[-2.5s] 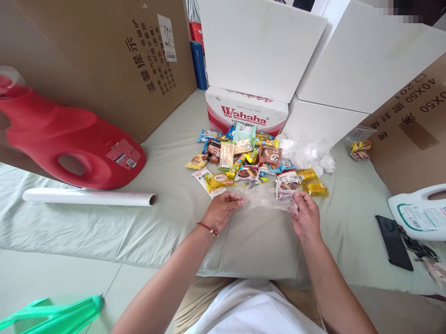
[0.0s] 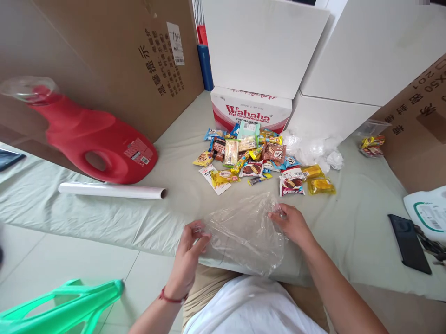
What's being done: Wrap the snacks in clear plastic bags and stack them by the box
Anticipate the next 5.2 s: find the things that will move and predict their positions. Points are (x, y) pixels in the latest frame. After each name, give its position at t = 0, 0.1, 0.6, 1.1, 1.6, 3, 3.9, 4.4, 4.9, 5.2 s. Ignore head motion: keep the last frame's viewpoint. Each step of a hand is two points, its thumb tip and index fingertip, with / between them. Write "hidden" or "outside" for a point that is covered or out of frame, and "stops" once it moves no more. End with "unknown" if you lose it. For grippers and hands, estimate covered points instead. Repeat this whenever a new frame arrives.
clear plastic wrap sheet: (244, 234) (239, 238) (257, 235) (254, 221) (261, 226) (255, 231) (259, 231) (259, 239) (254, 238) (252, 239)
brown snack packet: (274, 153) (274, 153) (274, 153) (274, 153) (274, 153) (274, 153) (276, 179) (247, 214) (249, 208) (247, 213)
left hand: (208, 231)/(201, 225) (192, 232)/(183, 226) (258, 205)/(251, 207) (229, 191)/(215, 187) (250, 205)/(252, 193) (237, 204)/(240, 195) stops
right hand: (270, 212)/(272, 210) (267, 212)/(267, 213) (275, 212)/(272, 209) (280, 202)/(283, 196) (292, 197)/(295, 187) (272, 203)/(270, 188) (276, 180)/(270, 177) (250, 208)/(251, 198) (257, 218)/(243, 200) (251, 218)/(244, 202)

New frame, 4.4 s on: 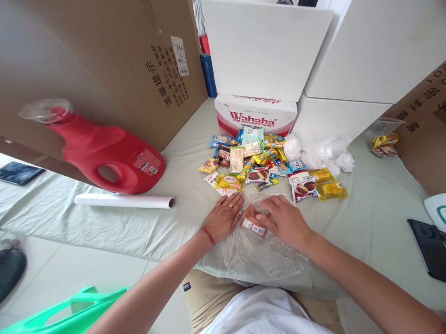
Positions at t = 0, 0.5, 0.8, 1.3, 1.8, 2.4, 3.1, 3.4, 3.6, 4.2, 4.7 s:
clear plastic wrap sheet: (268, 247) (263, 247) (261, 248) (267, 241) (266, 240) (264, 241) (269, 239) (266, 238) (267, 244) (261, 247) (262, 246)
yellow snack packet with dark stripe: (209, 166) (209, 166) (209, 166) (209, 166) (209, 166) (209, 166) (251, 163) (306, 194) (276, 208) (250, 222) (255, 221)
green-edged wafer packet: (236, 160) (236, 160) (236, 160) (234, 163) (254, 155) (261, 158) stops
right hand: (258, 215)/(258, 205) (265, 227)/(250, 208) (259, 226)/(251, 209) (235, 165)/(224, 164) (258, 147)/(257, 150) (221, 161)/(220, 159) (253, 167)/(246, 154) (302, 199)/(299, 192) (279, 211)/(279, 203) (255, 230)/(245, 214) (262, 229)/(249, 211)

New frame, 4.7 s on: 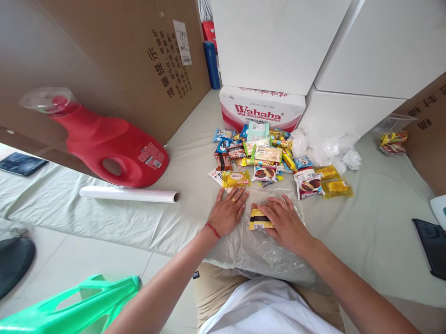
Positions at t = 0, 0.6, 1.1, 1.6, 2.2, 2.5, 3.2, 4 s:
clear plastic wrap sheet: (266, 241) (274, 236) (283, 234) (271, 240) (273, 238) stops
left hand: (245, 206)/(250, 193) (234, 198)/(238, 191) (278, 258)/(288, 251) (235, 217)/(236, 216) (242, 216)/(242, 218) (242, 221)/(242, 212) (240, 227)/(241, 208) (240, 227)/(241, 209)
right hand: (266, 225)/(255, 207) (276, 194)/(269, 189) (265, 193)/(257, 181) (264, 234)/(257, 210) (262, 226)/(254, 208) (267, 222)/(262, 202) (286, 155)/(284, 152) (260, 139)/(259, 142)

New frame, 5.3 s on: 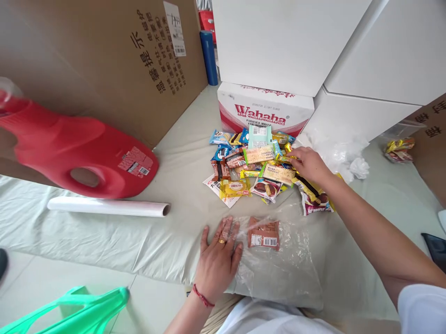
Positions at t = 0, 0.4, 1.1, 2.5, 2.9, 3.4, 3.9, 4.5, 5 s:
clear plastic wrap sheet: (275, 260) (279, 261) (275, 255) (267, 257) (272, 259) (267, 247) (266, 235) stops
blue cracker packet: hidden (276, 149) (307, 178) (265, 233) (265, 233) (265, 233) (265, 233) (266, 229) (267, 230)
left hand: (238, 245)/(241, 225) (239, 244)/(240, 223) (241, 244)/(243, 223) (215, 261)/(233, 243) (231, 266)/(263, 260) (234, 284)/(239, 241) (225, 234)/(230, 238) (271, 264)/(284, 250) (257, 237)/(264, 227)
right hand: (291, 159)/(286, 157) (279, 159)/(274, 160) (306, 184)/(306, 184) (300, 283)/(288, 277) (304, 267)/(295, 267) (297, 233)/(292, 232) (289, 216)/(287, 217) (285, 213)/(284, 215) (263, 207)/(261, 197)

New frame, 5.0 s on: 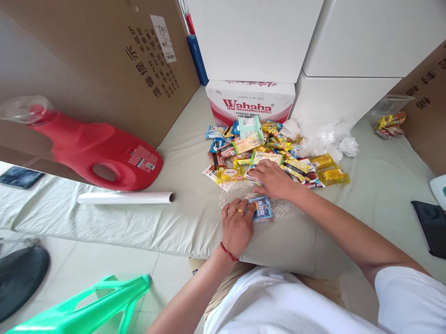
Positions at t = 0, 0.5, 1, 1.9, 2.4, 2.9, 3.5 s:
clear plastic wrap sheet: (258, 208) (254, 210) (256, 215) (264, 211) (272, 213) (273, 213) (277, 215)
blue cracker packet: (261, 209) (258, 212) (253, 214) (256, 212) (263, 212) (264, 212) (269, 212)
left hand: (250, 213)/(256, 204) (249, 217)/(254, 214) (228, 215)/(227, 215) (251, 214)/(254, 221) (257, 217)/(258, 204) (255, 212)/(253, 196) (268, 215)/(265, 210)
right hand: (254, 188)/(251, 179) (261, 214)/(250, 212) (261, 226)/(247, 222) (259, 225)/(250, 226) (272, 241)/(261, 234) (272, 239)/(263, 238) (285, 213)/(284, 201)

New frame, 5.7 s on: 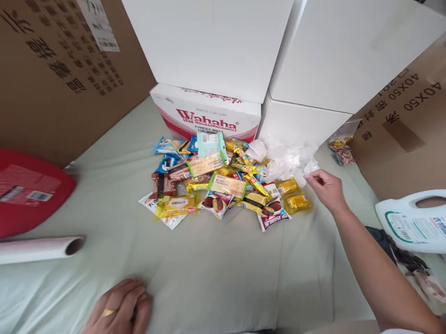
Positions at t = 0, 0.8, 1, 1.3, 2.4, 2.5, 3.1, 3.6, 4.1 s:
clear plastic wrap sheet: (296, 169) (281, 164) (268, 203) (237, 257) (229, 265) (227, 270) (224, 262) (215, 267) (221, 282)
left hand: (144, 294)/(149, 291) (138, 298)/(143, 295) (169, 281)/(184, 276) (225, 261)/(237, 250) (224, 274)/(221, 264) (228, 277)/(223, 270) (198, 259)/(197, 260) (191, 257)/(190, 263) (195, 264)/(192, 264)
right hand: (305, 173)/(307, 175) (287, 166)/(291, 164) (282, 206)/(282, 200) (248, 245)/(246, 241) (229, 267)/(228, 268) (227, 270)/(226, 270) (252, 255)/(252, 251) (234, 268)/(234, 268) (259, 267)/(261, 261)

